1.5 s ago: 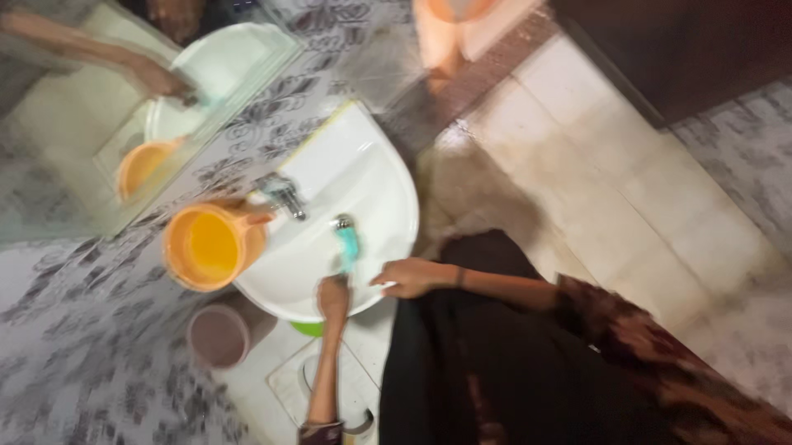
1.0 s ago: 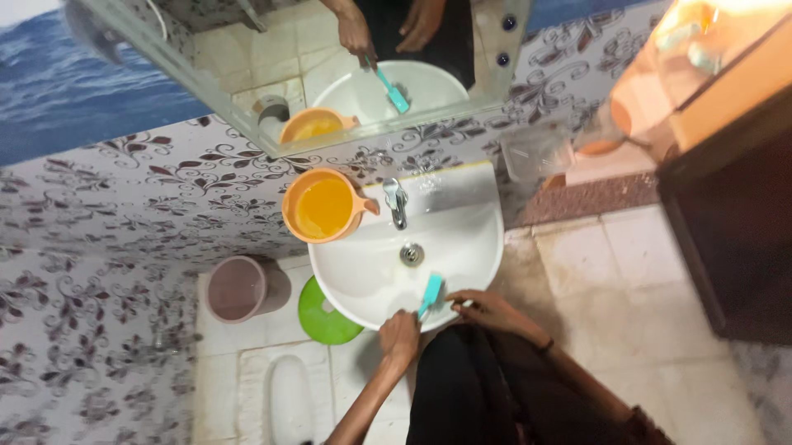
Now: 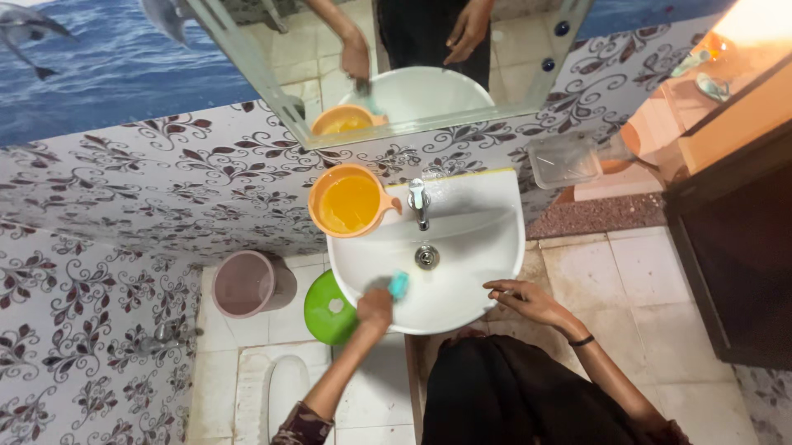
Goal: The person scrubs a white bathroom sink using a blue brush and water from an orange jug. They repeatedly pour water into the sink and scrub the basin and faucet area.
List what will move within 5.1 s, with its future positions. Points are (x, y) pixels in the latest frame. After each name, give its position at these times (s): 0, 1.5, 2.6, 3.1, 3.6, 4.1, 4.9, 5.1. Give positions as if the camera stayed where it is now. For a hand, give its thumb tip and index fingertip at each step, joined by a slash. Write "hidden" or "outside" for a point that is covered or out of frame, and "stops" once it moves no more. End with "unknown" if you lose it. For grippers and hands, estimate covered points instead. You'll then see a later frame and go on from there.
turquoise scrub brush: (395, 290) (437, 315) (360, 278) (370, 279) (361, 296) (374, 289) (432, 289) (475, 288)
left hand: (382, 296)/(383, 299) (412, 320)/(406, 324) (354, 295)/(353, 297) (368, 296)/(368, 298) (354, 312)/(353, 317) (363, 312)/(362, 316) (421, 305)/(419, 302) (460, 307)/(455, 300)
right hand: (495, 298)/(486, 288) (474, 347)/(463, 336) (480, 338)/(469, 330) (489, 321)/(476, 311) (513, 304)/(498, 293) (528, 304)/(509, 292) (523, 308)/(505, 301) (523, 309)/(505, 302)

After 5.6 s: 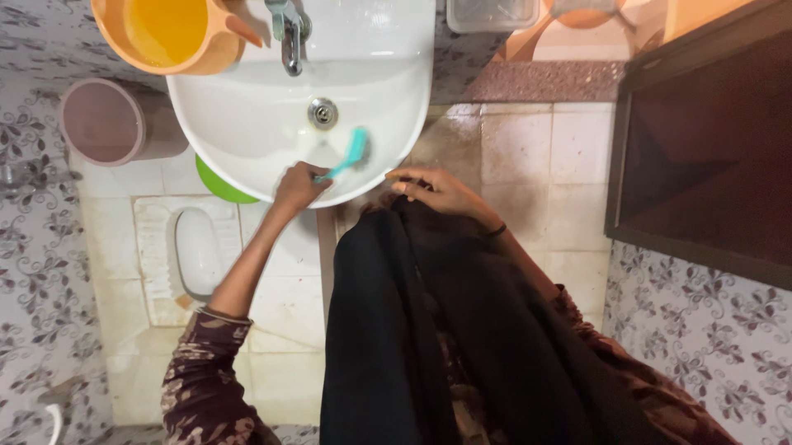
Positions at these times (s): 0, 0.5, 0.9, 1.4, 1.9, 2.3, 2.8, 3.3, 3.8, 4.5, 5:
turquoise scrub brush: (346, 161) (314, 132) (298, 144) (271, 158) (267, 157) (248, 147) (310, 141) (358, 138) (364, 137) (367, 143) (334, 160)
left hand: (322, 180)/(320, 174) (297, 153)/(298, 151) (287, 160)/(288, 159) (271, 181)/(265, 180) (267, 184)/(267, 187) (259, 182)/(261, 185) (318, 165)/(322, 168) (347, 165)/(347, 167) (346, 160)/(346, 163) (367, 174)/(357, 160) (369, 184)/(358, 166)
right hand: (401, 189)/(389, 176) (393, 186)/(380, 174) (389, 187)/(376, 177) (381, 191)/(368, 179) (404, 171)/(393, 156) (409, 168)/(398, 155) (403, 182)/(391, 171) (409, 186)/(397, 174) (392, 189)/(378, 180) (350, 156)/(351, 151) (345, 165)/(349, 161)

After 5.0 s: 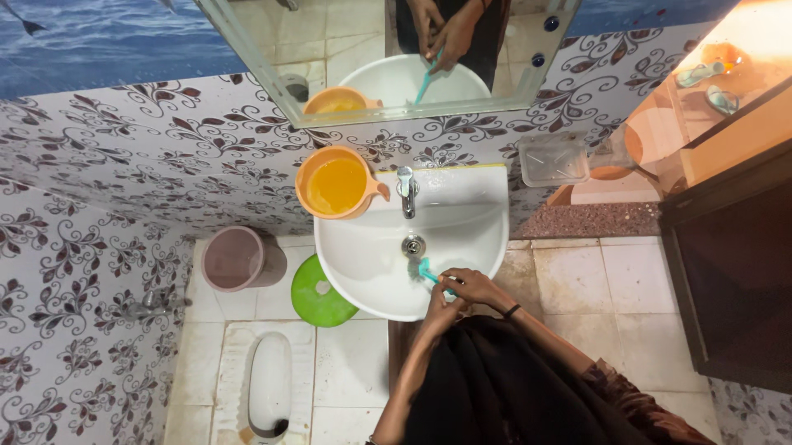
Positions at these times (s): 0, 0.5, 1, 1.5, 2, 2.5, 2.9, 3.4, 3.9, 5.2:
turquoise scrub brush: (433, 278) (427, 264) (415, 282) (404, 258) (371, 269) (428, 292) (438, 295) (450, 279) (440, 293) (405, 302)
left hand: (466, 297)/(453, 283) (437, 292)/(430, 282) (408, 295)/(404, 288) (417, 299)/(415, 293) (412, 295)/(411, 289) (417, 309)/(415, 302) (417, 312)/(416, 306) (412, 319)/(412, 313) (419, 319)/(419, 312) (410, 324)/(410, 318)
right hand: (444, 281)/(443, 280) (434, 277)/(435, 270) (449, 292)/(442, 286) (424, 283)/(414, 265) (405, 289)/(398, 280) (458, 295)/(459, 291) (464, 289)/(467, 283) (467, 266)/(466, 264) (465, 279)/(457, 273) (441, 288)/(435, 282)

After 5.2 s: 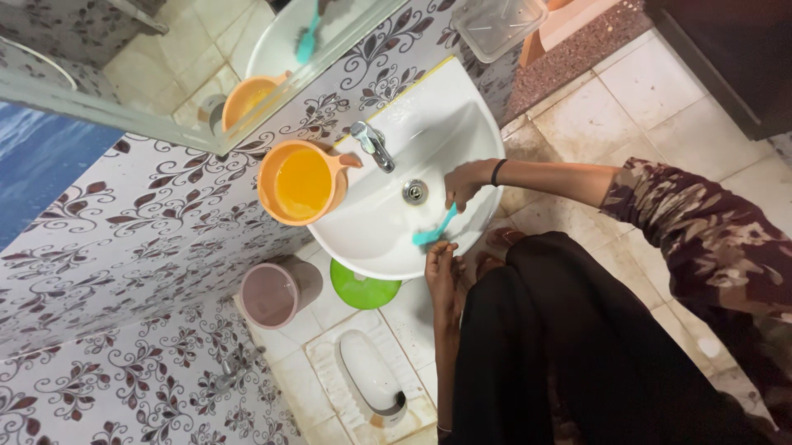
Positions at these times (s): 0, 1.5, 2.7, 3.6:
turquoise scrub brush: (438, 230) (466, 146) (425, 214) (420, 167)
left hand: (449, 249)/(447, 243) (450, 252)/(449, 247) (487, 218)/(485, 212) (491, 226)/(489, 224)
right hand: (465, 200)/(457, 196) (481, 153)/(482, 140) (456, 199)/(444, 195) (453, 158)/(440, 158)

